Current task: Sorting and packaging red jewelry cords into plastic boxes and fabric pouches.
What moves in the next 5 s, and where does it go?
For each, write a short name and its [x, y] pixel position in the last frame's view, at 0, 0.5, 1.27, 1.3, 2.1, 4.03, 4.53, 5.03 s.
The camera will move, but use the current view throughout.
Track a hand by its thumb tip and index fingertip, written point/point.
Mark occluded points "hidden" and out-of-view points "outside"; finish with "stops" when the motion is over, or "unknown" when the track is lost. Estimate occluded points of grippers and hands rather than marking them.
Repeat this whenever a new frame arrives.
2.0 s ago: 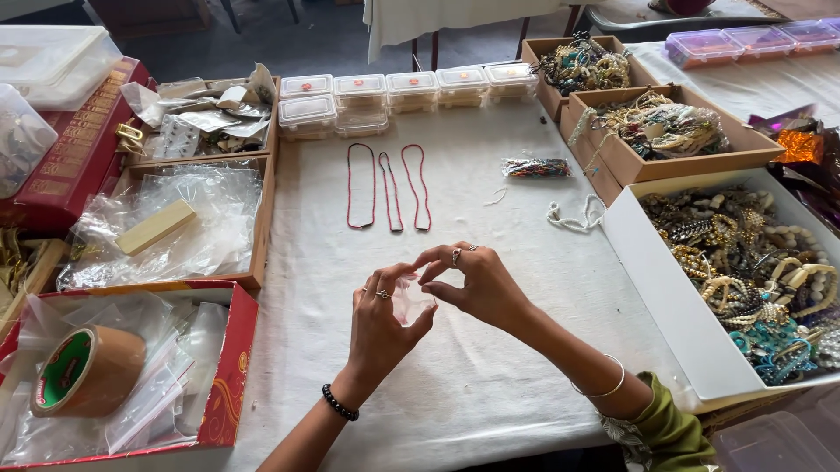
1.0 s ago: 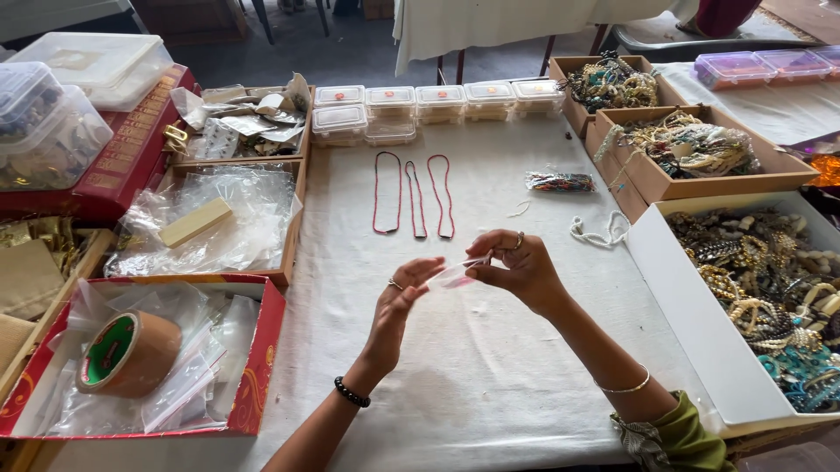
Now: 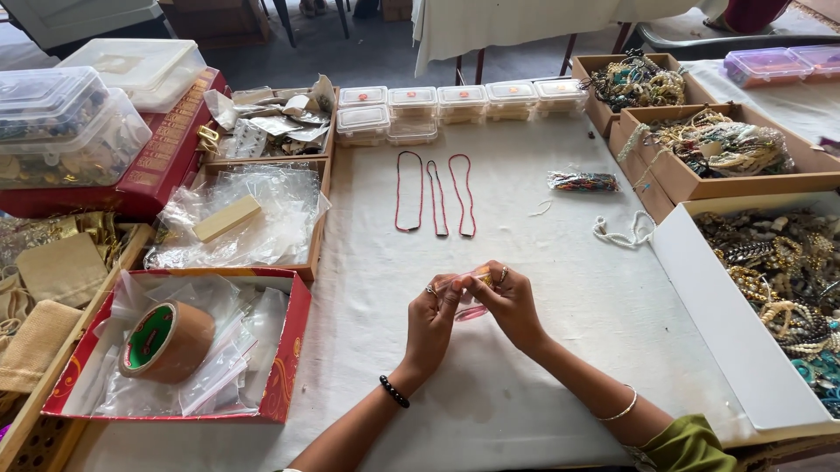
small clear zip bag with coiled red cord: [470, 299] [473, 296] [458, 301] [458, 299] [462, 291] [479, 283] [483, 274] [399, 297]
left hand: [458, 282]/[469, 284] [454, 282]/[466, 282] [444, 278]/[446, 259] [443, 277]/[448, 261] [442, 278]/[453, 271] unknown
right hand: [470, 279]/[469, 288] [492, 265]/[477, 278] [478, 282]/[470, 265] [478, 282]/[471, 263] [484, 284]/[470, 264] [496, 272]/[487, 268] [494, 262]/[491, 256] [418, 282]/[410, 282]

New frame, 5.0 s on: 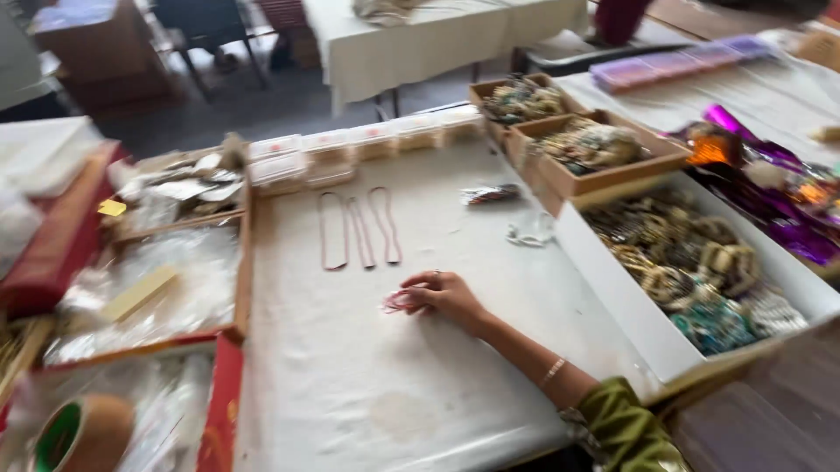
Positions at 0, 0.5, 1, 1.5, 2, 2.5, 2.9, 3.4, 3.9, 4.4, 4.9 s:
small clear zip bag with coiled red cord: [398, 302] [504, 245] [473, 320] [471, 291] [471, 295] [470, 306] [466, 309] [492, 322] [486, 326] [473, 321] [464, 313]
left hand: [291, 246]/[286, 243] [450, 323]/[454, 302] [433, 320]/[432, 306] [446, 307]/[441, 297] [446, 296]/[441, 299] [461, 311]/[463, 296] [462, 312]/[461, 308] [456, 314]/[449, 314] [461, 315]/[458, 310] [464, 327]/[452, 315] [455, 320]/[444, 322]
right hand: [415, 287]/[408, 287] [518, 252]/[511, 243] [492, 305]/[484, 298] [489, 283]/[490, 282] [488, 290]/[489, 287] [482, 298]/[479, 291] [476, 302]/[469, 297] [487, 303]/[481, 293] [476, 314]/[481, 291] [492, 316]/[476, 306] [472, 326]/[470, 321]

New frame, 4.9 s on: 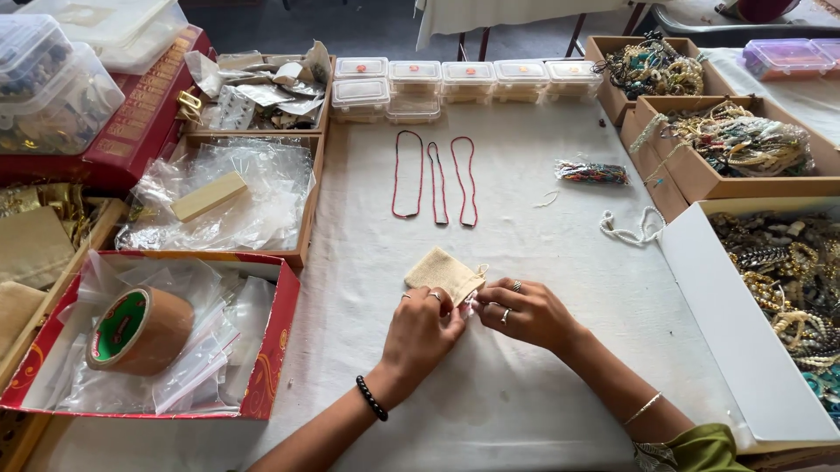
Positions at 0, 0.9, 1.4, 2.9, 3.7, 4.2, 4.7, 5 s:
beige fabric drawstring pouch: [444, 275] [428, 267] [424, 253] [450, 304] [472, 275] stops
left hand: [460, 312]/[447, 313] [446, 305]/[439, 303] [436, 290]/[423, 286] [457, 309]/[466, 304] [443, 294]/[450, 285] [464, 294]/[472, 279] [474, 295]/[471, 266] [476, 298]/[478, 278]
right hand: [478, 319]/[477, 314] [462, 343]/[454, 309] [432, 309]/[428, 281] [463, 275]/[461, 281] [502, 310]/[508, 299] [495, 286]/[488, 272] [489, 292]/[483, 271] [480, 283]/[479, 270]

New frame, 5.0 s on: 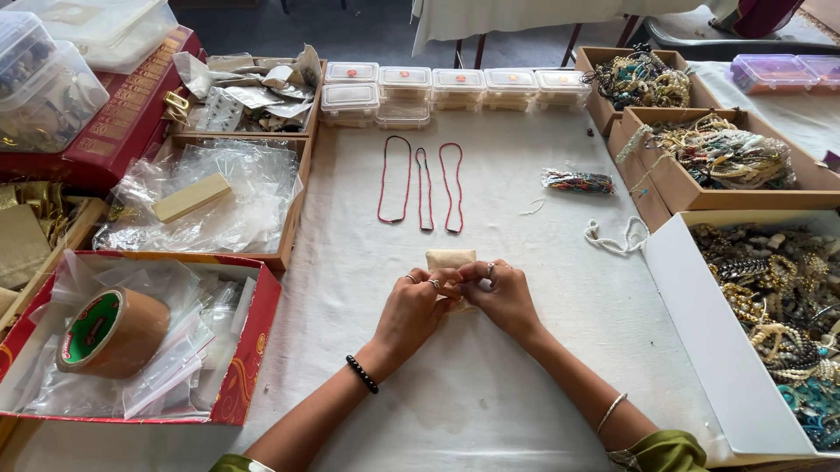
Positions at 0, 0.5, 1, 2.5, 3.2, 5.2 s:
beige fabric drawstring pouch: [451, 274] [450, 272] [450, 273] [451, 297] [459, 290] [468, 279]
left hand: [456, 299]/[459, 280] [456, 293]/[458, 284] [445, 293]/[447, 286] [435, 288]/[433, 298] [441, 310]/[448, 289] unknown
right hand: [461, 285]/[461, 272] [471, 295]/[465, 285] [470, 297]/[475, 292] [467, 280]/[466, 282] [480, 279]/[491, 255] [483, 287]/[485, 267]

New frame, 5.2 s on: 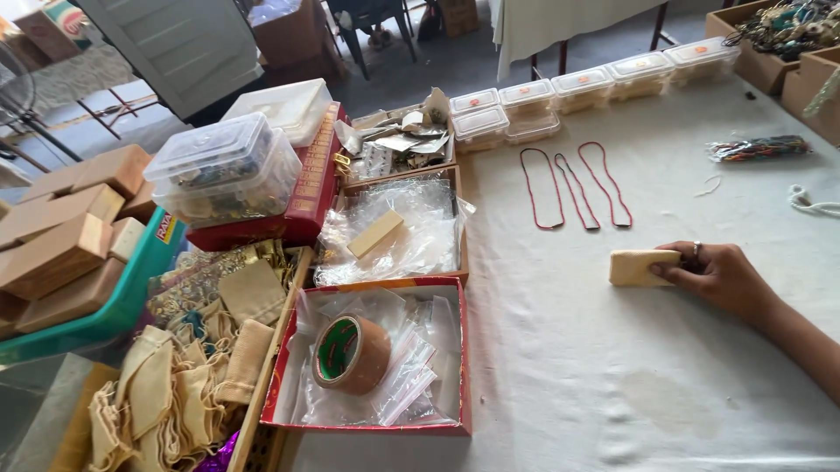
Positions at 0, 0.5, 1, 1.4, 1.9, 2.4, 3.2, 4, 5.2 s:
beige fabric drawstring pouch: [643, 267] [643, 264] [651, 252] [718, 212] [725, 244] [789, 217] [694, 276] [650, 277] hidden
small clear plastic box with red sticker: hidden hidden hidden [687, 263] [680, 261] [690, 260] [694, 281] [656, 269] [661, 268]
right hand: [664, 273]/[660, 253] [662, 271]/[655, 255] [670, 255]/[657, 250] [745, 213]/[721, 216] [754, 228]/[727, 226] [813, 211]/[785, 206] [714, 265]/[695, 250] [724, 230]/[700, 209] [696, 293]/[679, 267]

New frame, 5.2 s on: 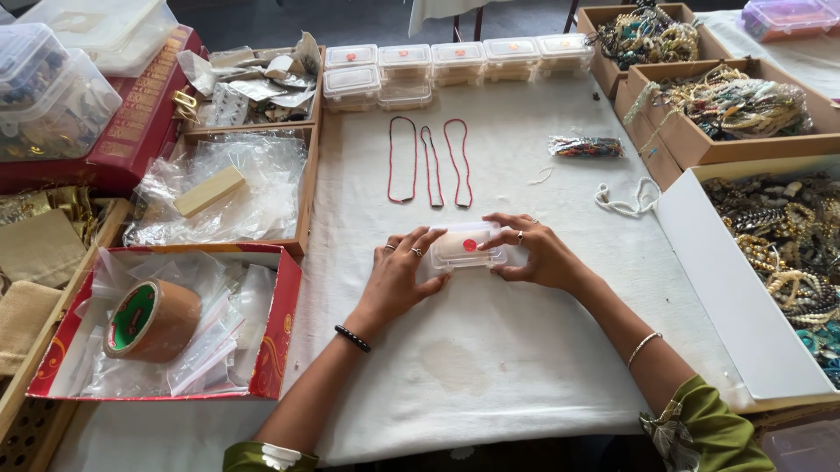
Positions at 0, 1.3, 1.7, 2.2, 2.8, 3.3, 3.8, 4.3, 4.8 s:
small clear plastic box with red sticker: [467, 248] [403, 83] stops
red cord necklace with dark clasp: [458, 163] [458, 163] [458, 163] [458, 163] [464, 224] [463, 255] [456, 251] [454, 261] [448, 255]
left hand: [445, 282]/[442, 231] [437, 264]/[442, 238] [437, 267]/[444, 234] [436, 273]/[440, 242] [453, 257]/[448, 245] [421, 231]/[458, 225] [424, 231]/[471, 246] [420, 228]/[469, 242] [412, 223]/[461, 229]
right hand: [497, 272]/[486, 248] [417, 72]/[416, 72] [442, 73]/[437, 81] [456, 154]/[450, 150] [473, 228]/[471, 221] [482, 227]/[482, 221] [479, 229]/[479, 223] [472, 242]/[465, 235] [468, 246]/[462, 234]

